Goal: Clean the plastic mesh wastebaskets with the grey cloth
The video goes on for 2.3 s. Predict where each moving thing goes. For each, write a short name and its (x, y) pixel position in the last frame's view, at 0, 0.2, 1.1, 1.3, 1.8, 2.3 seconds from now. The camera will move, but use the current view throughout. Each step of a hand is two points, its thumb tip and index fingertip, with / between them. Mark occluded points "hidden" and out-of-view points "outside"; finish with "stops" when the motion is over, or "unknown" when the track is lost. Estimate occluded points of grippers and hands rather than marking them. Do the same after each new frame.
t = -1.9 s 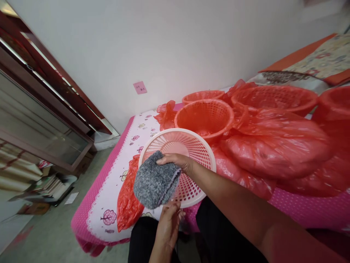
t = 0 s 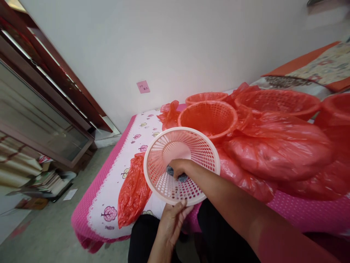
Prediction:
grey cloth: (175, 171) (176, 174) (174, 174) (177, 178) (177, 190) (176, 162)
left hand: (186, 199)/(181, 186) (188, 202)/(182, 186) (188, 201)/(182, 188) (188, 202)/(184, 191) (188, 203)/(183, 191) (189, 199)/(186, 194)

